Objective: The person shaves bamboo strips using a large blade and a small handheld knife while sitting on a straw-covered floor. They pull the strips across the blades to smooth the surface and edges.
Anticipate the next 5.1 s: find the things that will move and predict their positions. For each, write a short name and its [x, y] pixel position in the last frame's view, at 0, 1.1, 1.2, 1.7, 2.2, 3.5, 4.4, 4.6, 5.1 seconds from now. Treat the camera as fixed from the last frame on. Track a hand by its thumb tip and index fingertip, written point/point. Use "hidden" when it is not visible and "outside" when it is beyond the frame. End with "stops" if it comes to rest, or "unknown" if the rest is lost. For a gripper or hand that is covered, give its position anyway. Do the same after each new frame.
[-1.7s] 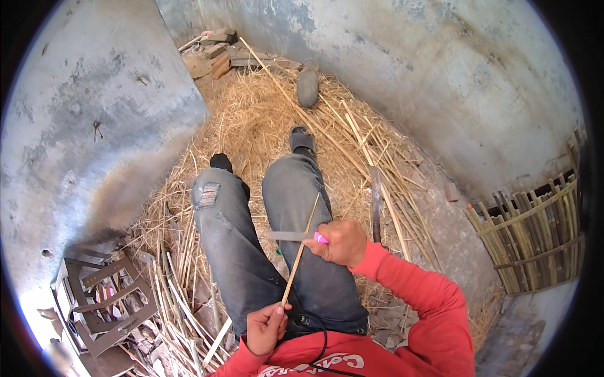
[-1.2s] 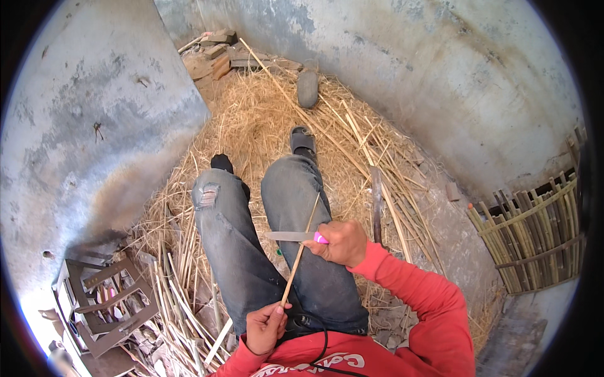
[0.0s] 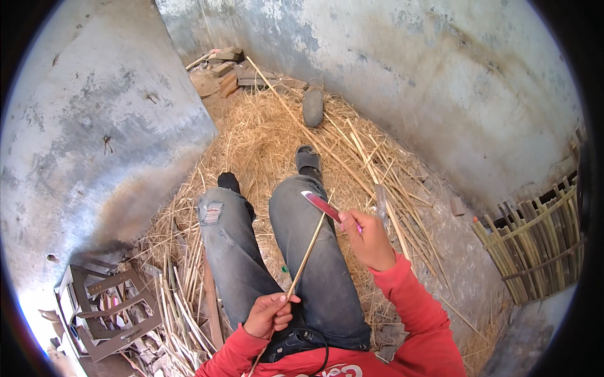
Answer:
small knife with pink handle: [330, 210] [330, 218] [313, 219] [305, 230] [327, 220] [350, 154] [335, 243] [347, 192] [341, 180]
thin bamboo strip: [296, 279] [299, 268] [300, 265] [299, 262] [300, 283] [291, 267] [282, 252] [294, 256] [290, 267]
left hand: [283, 297]/[298, 300] [291, 277]/[304, 280] [292, 274]/[305, 279] [293, 266]/[293, 289] [288, 300]/[288, 321] [275, 289]/[270, 316] [274, 254]/[279, 276] [287, 263]/[299, 274] [283, 291]/[292, 280]
right hand: [344, 215]/[342, 226] [334, 220]/[338, 230] [327, 226]/[337, 234] [309, 238]/[331, 245] [326, 231]/[345, 237] [316, 184]/[312, 181] [312, 255]/[319, 256] [326, 219]/[324, 217] [340, 190]/[336, 196]

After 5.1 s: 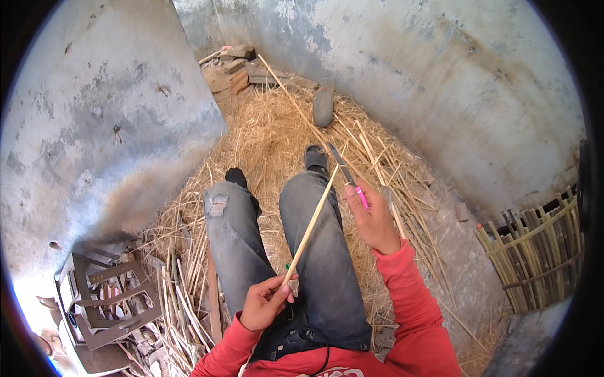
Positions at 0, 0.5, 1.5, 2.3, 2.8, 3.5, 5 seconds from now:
small knife with pink handle: [350, 178] [340, 184] [330, 195] [332, 201] [353, 189] [399, 249] [418, 281]
thin bamboo strip: [295, 262] [297, 265] [300, 257] [306, 241] [312, 226] [299, 182] hidden
left hand: [287, 286]/[297, 276] [285, 291]/[295, 281] [291, 279]/[300, 269] [295, 265]/[305, 259] [298, 257]/[308, 257] [285, 221]/[295, 213] [339, 301]/[350, 289]
right hand: [349, 188]/[344, 194] [344, 189]/[353, 202] [339, 196]/[350, 208] [332, 205]/[342, 216] [340, 208]/[343, 221] [379, 281]/[380, 281] [449, 358]/[447, 350]

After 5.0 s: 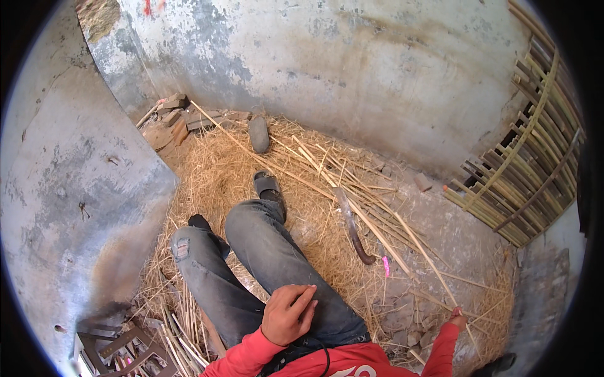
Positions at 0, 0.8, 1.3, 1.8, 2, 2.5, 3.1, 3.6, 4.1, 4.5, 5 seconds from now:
long pointed bamboo strip: [441, 279] [448, 283] [450, 295] [449, 293] [438, 272] [310, 250] [281, 238] [286, 237] [287, 232] [290, 225] [284, 226]
right hand: [466, 316]/[461, 309] [466, 327]/[463, 325] [468, 335]/[463, 332] [467, 338]/[463, 335] [467, 318]/[463, 314] [401, 203]/[388, 204] [376, 282]/[391, 274] [381, 290]/[391, 283] [389, 281]/[397, 277] [390, 280]/[401, 274] [386, 275]/[401, 266]

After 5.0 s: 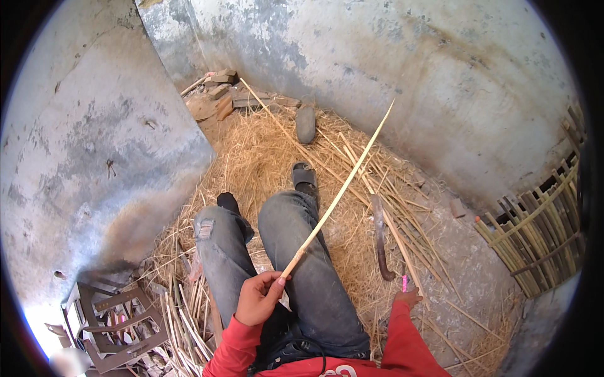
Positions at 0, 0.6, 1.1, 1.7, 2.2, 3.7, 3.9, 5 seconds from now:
small knife with pink handle: [404, 278] [409, 269] [460, 39] [233, 147] [243, 177] [345, 170] [334, 180] [322, 200]
long pointed bamboo strip: [319, 226] [328, 222] [320, 226] [308, 227] [294, 240] [299, 238] stops
left hand: [283, 278]/[290, 279] [287, 277]/[293, 278] [286, 278]/[291, 277] [278, 279]/[284, 280] [286, 271]/[272, 248] [266, 297]/[265, 279] [266, 296]/[265, 281] [272, 283]/[278, 270]
right hand: [401, 295]/[417, 289] [406, 276]/[411, 277] [466, 70]/[467, 63] [258, 148]/[240, 135] [266, 185]/[253, 170] [363, 184]/[364, 183] [351, 191]/[353, 203] [328, 221]/[335, 232]

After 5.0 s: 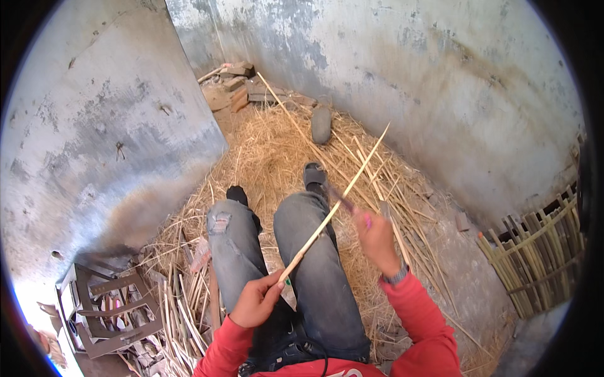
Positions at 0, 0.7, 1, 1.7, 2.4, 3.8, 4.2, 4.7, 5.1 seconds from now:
small knife with pink handle: [347, 205] [311, 249] [349, 171] [323, 229] [322, 204] [373, 155] [317, 230] [330, 209] [337, 198]
long pointed bamboo strip: [314, 237] [312, 238] [302, 248] [301, 245] [303, 242] [320, 228] [316, 227] [314, 232] [314, 236]
left hand: [283, 283]/[290, 269] [284, 282]/[292, 270] [272, 299]/[280, 289] [270, 297]/[284, 297] [273, 299]/[281, 294] [289, 278]/[293, 272] [286, 282]/[286, 270] [282, 286]/[281, 269] [287, 287]/[286, 268]
right hand: [345, 225]/[349, 236] [329, 242]/[331, 244] [356, 180]/[359, 194] [336, 226]/[341, 232] [332, 202]/[338, 213] [377, 163]/[376, 173] [330, 225]/[337, 229] [340, 211]/[347, 219] [345, 201]/[352, 214]

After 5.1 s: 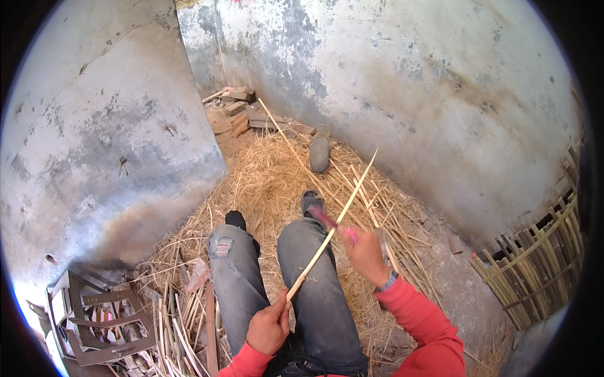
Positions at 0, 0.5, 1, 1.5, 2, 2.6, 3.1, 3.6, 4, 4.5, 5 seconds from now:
small knife with pink handle: [335, 225] [320, 249] [329, 239] [327, 246] [288, 207] [266, 187] [322, 132] [297, 124] [310, 138] [308, 131] [305, 144]
long pointed bamboo strip: [313, 260] [314, 258] [315, 257] [308, 232] [289, 224] [281, 166] [311, 182] [288, 173] [261, 157] [275, 166] [272, 182]
left hand: [287, 308]/[286, 290] [286, 307]/[284, 292] [289, 303]/[288, 291] [283, 285]/[282, 271] [266, 283]/[263, 262] [262, 230]/[258, 211] [281, 268]/[298, 263] [278, 195]/[286, 177] [256, 183]/[259, 168] [260, 176]/[274, 169] [261, 204]/[269, 188]
right hand: [343, 228]/[349, 239] [330, 250]/[336, 257] [337, 238]/[340, 247] [327, 248]/[331, 258] [291, 232]/[297, 234] [289, 198]/[296, 196] [307, 157]/[312, 163] [288, 138]/[279, 153] [294, 159]/[297, 162] [314, 141]/[307, 152] [307, 147]/[317, 159]

